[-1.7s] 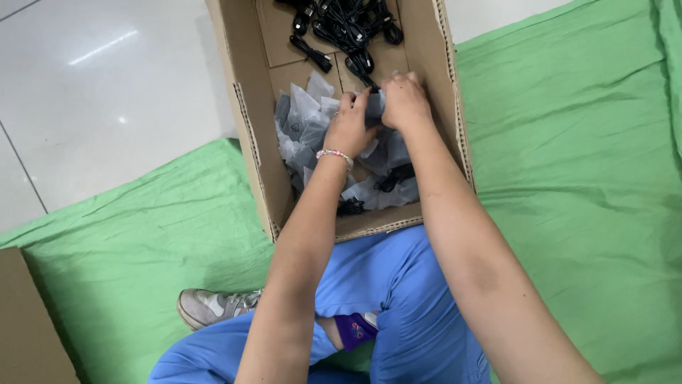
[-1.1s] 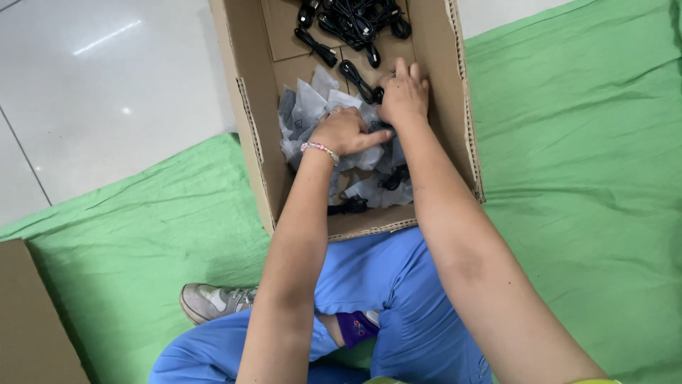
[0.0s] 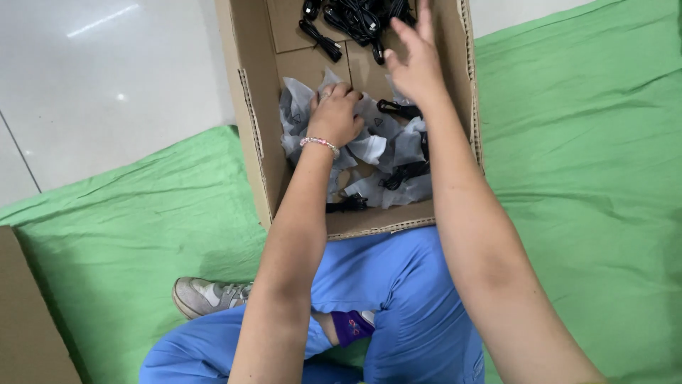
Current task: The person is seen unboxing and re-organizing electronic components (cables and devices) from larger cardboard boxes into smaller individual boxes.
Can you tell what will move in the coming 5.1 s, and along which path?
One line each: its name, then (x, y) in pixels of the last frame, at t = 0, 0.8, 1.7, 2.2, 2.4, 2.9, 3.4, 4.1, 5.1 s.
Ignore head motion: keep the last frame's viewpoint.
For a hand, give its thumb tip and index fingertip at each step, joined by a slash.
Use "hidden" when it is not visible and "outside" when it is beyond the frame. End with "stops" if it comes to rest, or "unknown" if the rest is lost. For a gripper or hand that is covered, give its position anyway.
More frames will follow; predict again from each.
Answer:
coiled black cable: (405, 174) (405, 174) (403, 171) (410, 163) (382, 76) hidden hidden hidden hidden
coiled black cable: (347, 203) (347, 203) (347, 203) (347, 203) (347, 203) (363, 201) (339, 83) stops
power adapter in translucent bag: hidden (404, 97) (404, 97) (404, 97) (404, 97) (404, 97) (404, 97) (404, 97) (405, 73)
pile of bagged power adapters: (357, 144) (363, 149) (351, 146) (362, 143) (363, 143) (357, 146) (365, 157) (374, 151) (392, 147)
left hand: (359, 120)/(358, 96) (351, 73)/(345, 51) (381, 171)/(374, 148) (348, 173)/(346, 119) (349, 151)/(350, 151) (372, 195)/(380, 177) (343, 148)/(319, 105) (319, 126)/(312, 90) (361, 125)/(334, 87)
right hand: (386, 56)/(390, 27) (419, 62)/(418, 47) (411, 171)/(424, 151) (426, 172)/(430, 141) (411, 89)/(417, 60) (394, 162)/(388, 151) (365, 159)/(361, 137) (397, 200)/(362, 175) (411, 94)/(408, 89)

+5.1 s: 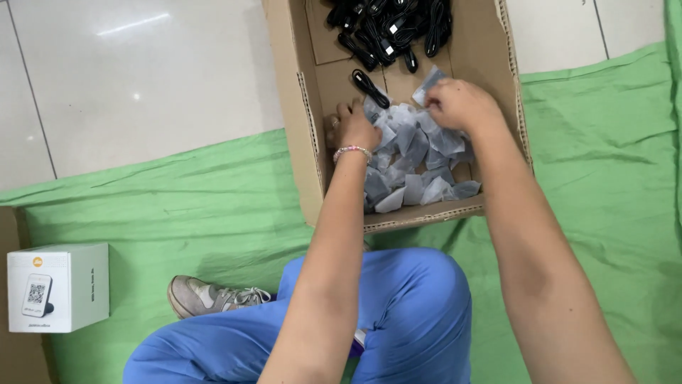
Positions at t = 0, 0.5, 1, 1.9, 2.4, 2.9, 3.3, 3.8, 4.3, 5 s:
white JioSoundBox product box: (58, 288) (58, 288) (58, 288) (58, 288) (58, 288) (58, 288) (58, 288) (78, 296) (167, 193) (191, 176)
coiled black cable: (371, 87) (371, 74) hidden hidden hidden hidden hidden hidden hidden hidden
power adapter in translucent bag: (429, 86) (443, 78) hidden hidden hidden hidden hidden hidden hidden hidden
pile of bagged power adapters: (410, 155) (405, 150) (414, 157) (423, 155) (426, 160) (439, 159) (486, 136) stops
large brown carton of cables and adapters: (403, 105) (402, 101) (412, 104) (412, 104) (412, 104) (431, 99) (391, 75) stops
left hand: (379, 132)/(357, 94) (385, 141)/(363, 108) (371, 118)/(368, 114) (376, 139)/(376, 129) (381, 146)/(384, 131) (377, 115)/(389, 107) (180, 182)/(171, 172) (58, 287)/(72, 285) (198, 172)/(206, 156) (235, 155)/(241, 149)
right hand: (432, 108)/(429, 103) (390, 89)/(393, 83) (417, 104)/(420, 94) (475, 157)/(461, 133) (468, 149)/(470, 135) (381, 147)/(379, 142) (239, 156)/(217, 137) (137, 260)/(149, 237) (265, 167)/(268, 126) (286, 185)/(267, 177)

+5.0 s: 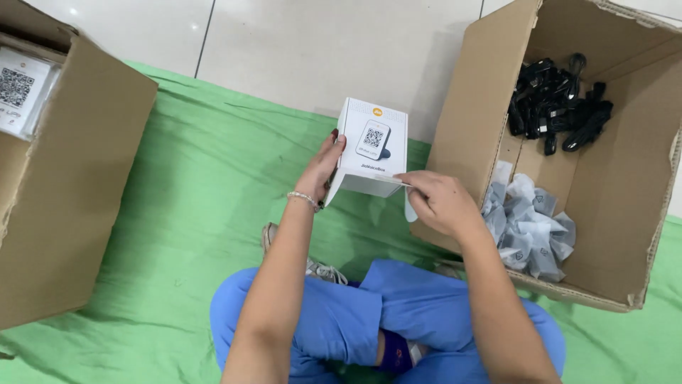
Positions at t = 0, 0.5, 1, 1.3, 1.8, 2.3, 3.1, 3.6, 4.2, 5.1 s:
white JioSoundBox product box: (372, 147) (413, 136) (421, 139) (419, 141) (414, 145) (400, 149) (412, 139) (410, 143) (402, 144) (446, 141)
white cardboard insert: hidden hidden hidden hidden (389, 163) (389, 163) (403, 165) (316, 167) (334, 158) (334, 158)
power adapter in translucent bag: hidden hidden hidden hidden hidden hidden (407, 142) (407, 142) (405, 155) (531, 190)
left hand: (343, 138)/(335, 132) (379, 191)/(383, 155) (378, 172)/(382, 154) (377, 175)/(384, 155) (375, 137)/(365, 129) (346, 125)/(319, 107) (375, 163)/(385, 151) (281, 146)/(294, 144) (389, 172)/(402, 158) (511, 210)/(514, 189)
right hand: (411, 193)/(396, 178) (444, 164)/(455, 137) (405, 194)/(397, 170) (408, 198)/(397, 183) (394, 204)/(384, 184) (396, 206)/(385, 180) (430, 177)/(427, 160) (416, 184)/(405, 171) (407, 203)/(403, 196) (531, 204)/(527, 183)

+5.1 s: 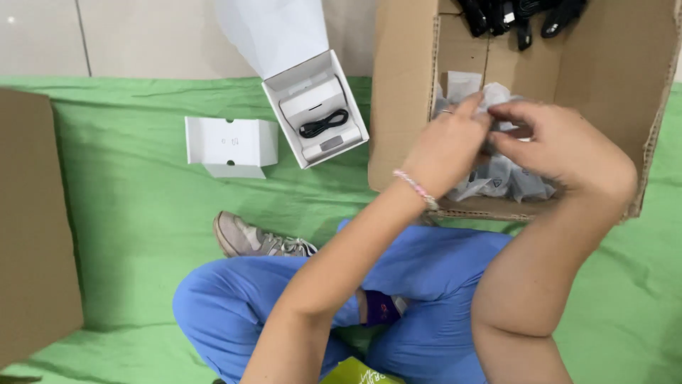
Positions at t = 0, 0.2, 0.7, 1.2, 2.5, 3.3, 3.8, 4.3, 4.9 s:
white JioSoundBox product box: (315, 109) (315, 109) (347, 100) (318, 99) (337, 112) stops
white cardboard insert: (231, 145) (231, 145) (231, 145) (231, 145) (229, 125) (320, 110) (333, 125) (342, 118) (346, 123)
coiled black cable: (323, 124) (323, 124) (358, 125) hidden hidden hidden hidden hidden hidden
left hand: (480, 150)/(479, 124) (444, 138)/(447, 111) (341, 123)/(342, 121) unknown
right hand: (497, 142)/(492, 115) (458, 130)/(454, 111) (377, 138)/(368, 124) (479, 48)/outside (347, 160)/(340, 130) (365, 128)/(356, 71) (362, 144)/(355, 75) (375, 136)/(370, 68) (385, 126)/(368, 68)

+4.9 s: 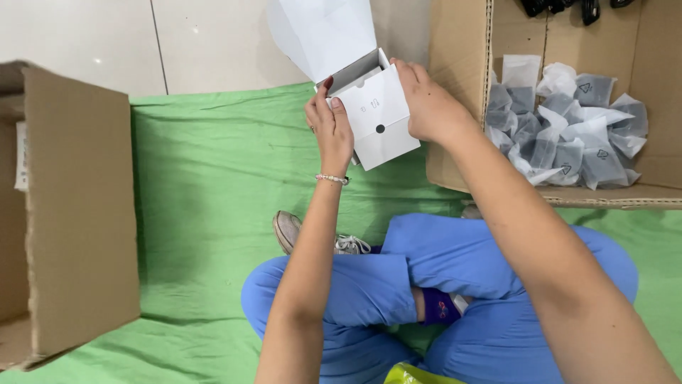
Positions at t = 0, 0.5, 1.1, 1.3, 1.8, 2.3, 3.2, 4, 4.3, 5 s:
white JioSoundBox product box: (362, 105) (362, 105) (360, 112) (362, 110) (361, 109) (359, 116) (368, 145) stops
white cardboard insert: (373, 113) (371, 117) (363, 118) (366, 115) (364, 114) (356, 114) (365, 138) (361, 137) (361, 137) (368, 137)
left hand: (335, 102)/(328, 83) (334, 103)/(327, 87) (328, 99)/(303, 77) (326, 96)/(299, 72) (363, 124)/(304, 68) (357, 126)/(308, 68) (336, 125)/(314, 96) (280, 91)/(313, 78) (278, 86)/(301, 77) (344, 145)/(322, 85)
right hand: (418, 115)/(396, 59) (411, 121)/(382, 56) (402, 117)/(377, 64) (405, 116)/(381, 68) (404, 136)/(373, 85) (392, 135)/(377, 92) (403, 152)/(383, 121) stops

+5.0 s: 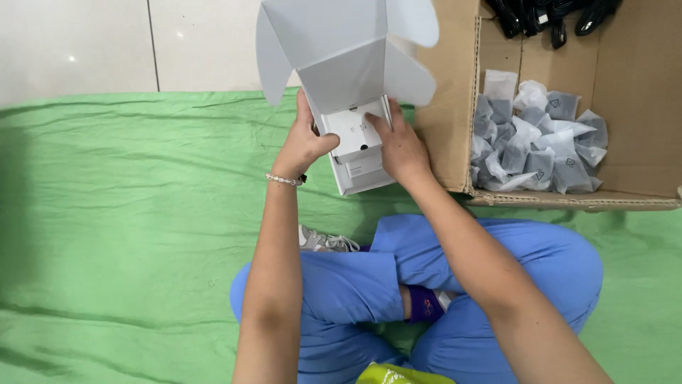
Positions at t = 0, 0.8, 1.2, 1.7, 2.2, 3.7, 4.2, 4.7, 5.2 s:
white JioSoundBox product box: (357, 137) (363, 125) (361, 123) (361, 128) (366, 132) (344, 141) (346, 114) (343, 111) (348, 120)
left hand: (333, 136)/(314, 80) (337, 157)/(315, 94) (340, 150)/(313, 100) (343, 160)/(330, 97) (333, 165)/(332, 101) (313, 122)/(306, 112) (317, 130)/(315, 131) (319, 131)/(314, 128) (310, 113)/(309, 108)
right hand: (390, 146)/(369, 116) (408, 117)/(426, 81) (397, 122)/(390, 98) (393, 138)/(393, 122) (386, 158)/(403, 101) (367, 142)/(382, 109) (365, 147)/(370, 132) (366, 143)/(370, 130) (373, 125)/(387, 91)

